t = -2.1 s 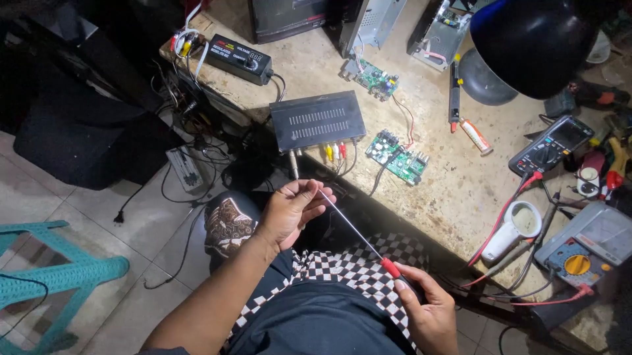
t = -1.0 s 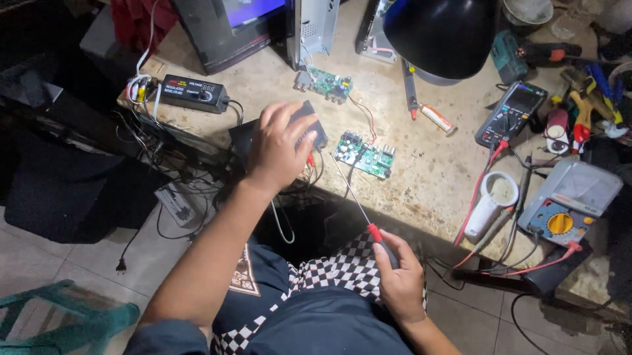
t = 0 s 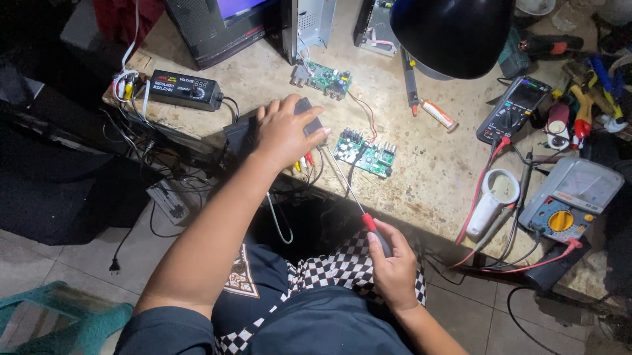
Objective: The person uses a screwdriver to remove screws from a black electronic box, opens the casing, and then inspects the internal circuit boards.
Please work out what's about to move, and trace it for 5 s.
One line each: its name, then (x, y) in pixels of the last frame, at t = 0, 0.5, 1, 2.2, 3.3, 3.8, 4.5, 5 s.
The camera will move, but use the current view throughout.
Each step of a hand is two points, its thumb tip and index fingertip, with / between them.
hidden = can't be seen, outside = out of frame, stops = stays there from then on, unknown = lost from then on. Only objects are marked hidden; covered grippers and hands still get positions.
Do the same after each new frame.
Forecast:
red and black handled screwdriver: (361, 210) (361, 207) (363, 206) (356, 204) (356, 209) (366, 197) (360, 204) (360, 206)
right hand: (371, 236)/(372, 221) (372, 237)/(373, 220) (372, 236)/(376, 218) (363, 232)/(365, 215) (364, 220)/(351, 222) (370, 218)/(374, 206) (362, 227)/(369, 218) (374, 216)/(361, 220)

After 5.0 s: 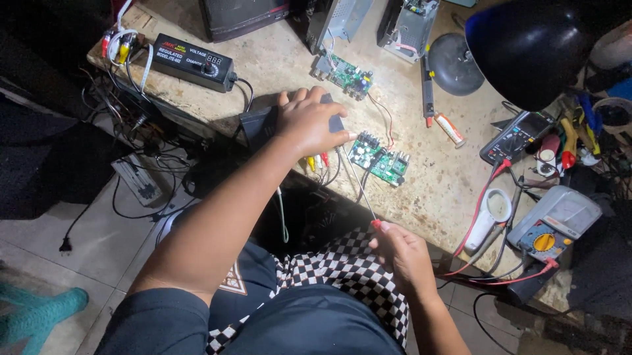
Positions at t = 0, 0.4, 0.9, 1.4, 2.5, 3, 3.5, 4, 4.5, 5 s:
red and black handled screwdriver: (371, 212) (374, 210) (376, 209) (365, 210) (389, 206) (443, 207) (466, 177) (464, 188) stops
black electronic box: (292, 130) (293, 128) (295, 129) (295, 129) (284, 131) (271, 122) (296, 129) (289, 127) stops
black vented box cover: (292, 125) (293, 123) (295, 123) (296, 123) (282, 125) (269, 115) (297, 124) (290, 122) stops
left hand: (359, 134)/(348, 115) (360, 134)/(347, 115) (344, 122)/(352, 106) (352, 136)/(348, 125) (344, 142)/(335, 146) (336, 137)/(327, 141) (315, 144)/(315, 108) (312, 146)/(315, 115) (312, 146)/(315, 114) (318, 147)/(324, 121)
right hand: (385, 224)/(370, 226) (378, 227)/(379, 218) (382, 227)/(381, 214) (372, 226)/(365, 214) (394, 222)/(394, 211) (435, 218)/(447, 204) (419, 177)/(425, 170) (334, 148)/(338, 153) (331, 160)/(332, 155) (333, 147)/(335, 150)

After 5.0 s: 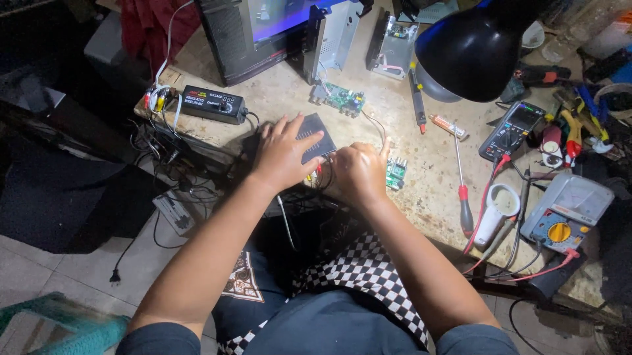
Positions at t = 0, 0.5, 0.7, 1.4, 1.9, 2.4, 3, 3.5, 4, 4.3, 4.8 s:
red and black handled screwdriver: (462, 185) (462, 185) (462, 185) (462, 185) (462, 185) (466, 176) (384, 204) (380, 203) (382, 202) (403, 207) (448, 207)
left hand: (319, 159)/(322, 136) (318, 156)/(322, 133) (319, 158)/(323, 132) (320, 157)/(335, 136) (330, 150)/(334, 135) (339, 125)/(337, 117) (342, 124)/(342, 113) (342, 125)/(341, 112) (343, 124)/(342, 113) (343, 123)/(342, 111) (376, 136)/(379, 129)
right hand: (334, 159)/(336, 161) (325, 161)/(330, 162) (325, 162)/(329, 163) (338, 158)/(338, 161) (369, 160)/(374, 151) (465, 202)/(472, 198) (389, 227)/(390, 212) (386, 225)/(387, 209) (388, 225)/(387, 208) (406, 229)/(406, 211) (451, 235)/(456, 223)

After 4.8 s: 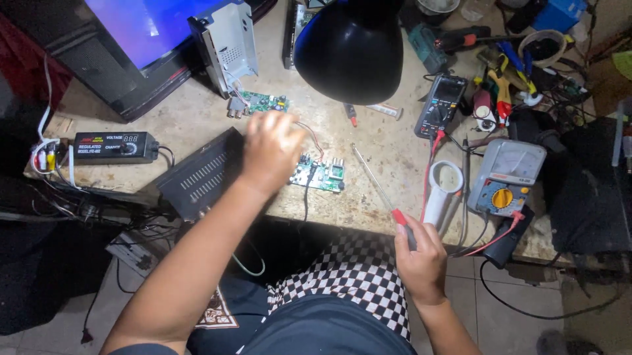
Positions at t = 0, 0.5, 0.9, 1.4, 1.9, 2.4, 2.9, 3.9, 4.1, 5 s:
red and black handled screwdriver: (389, 203) (414, 220) (410, 165) stops
black electronic box: (208, 178) (208, 178) (208, 178) (212, 178) (222, 175) (236, 181) (235, 184) (237, 178) stops
black vented box cover: (205, 175) (205, 175) (205, 175) (208, 174) (218, 171) (233, 176) stops
green circuit board with black cable: (317, 173) (317, 173) (317, 173) (300, 179) (331, 165) (340, 167) stops
left hand: (304, 143)/(306, 135) (355, 156)/(362, 156) (259, 198)/(249, 185) (208, 216)/(178, 207) (217, 208)/(179, 199) (212, 213)/(189, 198) (213, 212)/(183, 194) (203, 204)/(189, 198) (199, 206)/(187, 200) (214, 209)/(206, 204)
right hand: (400, 229)/(403, 215) (419, 246)/(422, 229) (411, 188)/(404, 176) (289, 186)/(281, 162) (303, 179)/(299, 158) (289, 192)/(278, 171) (291, 195)/(278, 165) stops

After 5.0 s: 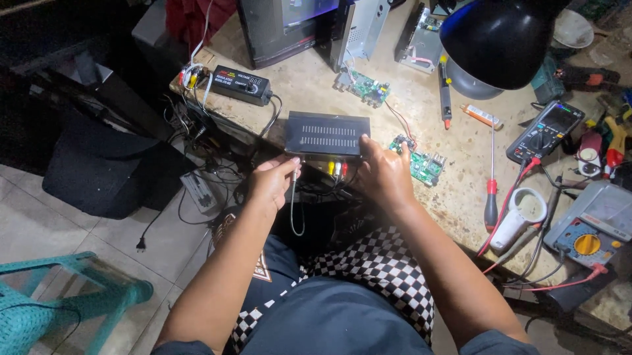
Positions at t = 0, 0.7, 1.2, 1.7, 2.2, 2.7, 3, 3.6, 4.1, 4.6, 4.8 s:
black vented box cover: (327, 134) (327, 133) (328, 131) (329, 125) (329, 118) (420, 62) (423, 80) stops
left hand: (299, 160)/(292, 155) (288, 152)/(282, 152) (288, 149)/(281, 149) (297, 151)/(285, 152) (296, 151)/(288, 144) (302, 152)/(291, 139) (338, 154)/(329, 114) (344, 154)/(330, 108) (344, 156)/(331, 111) stops
right hand: (365, 168)/(364, 138) (364, 169)/(363, 139) (364, 169)/(363, 136) (371, 149)/(367, 135) (374, 131)/(369, 129) (458, 87)/(456, 78) (454, 107)/(455, 95) (360, 160)/(354, 166) (361, 157)/(352, 167) (370, 154)/(364, 159) (357, 154)/(356, 159)

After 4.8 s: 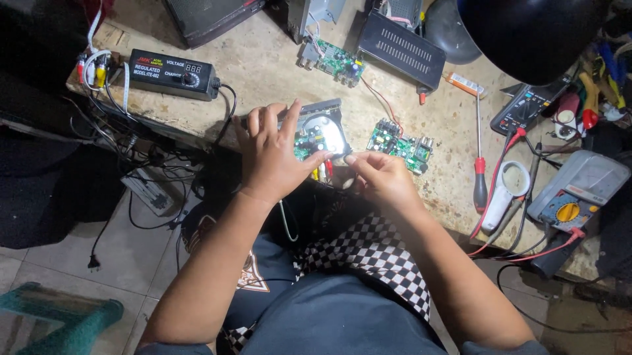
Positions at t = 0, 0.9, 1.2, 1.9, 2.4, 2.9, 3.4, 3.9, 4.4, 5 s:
left hand: (322, 152)/(298, 105) (323, 152)/(296, 106) (323, 153)/(297, 104) (329, 153)/(341, 144) (332, 152)/(339, 146) (334, 153)/(339, 149) stops
right hand: (342, 156)/(340, 160) (338, 164)/(335, 162) (340, 161)/(345, 159) (351, 156)/(337, 165) (347, 150)/(335, 163) (344, 155)/(333, 167) (342, 157)/(336, 178) (348, 156)/(339, 168) (339, 157)/(336, 173) (348, 161)/(344, 170)

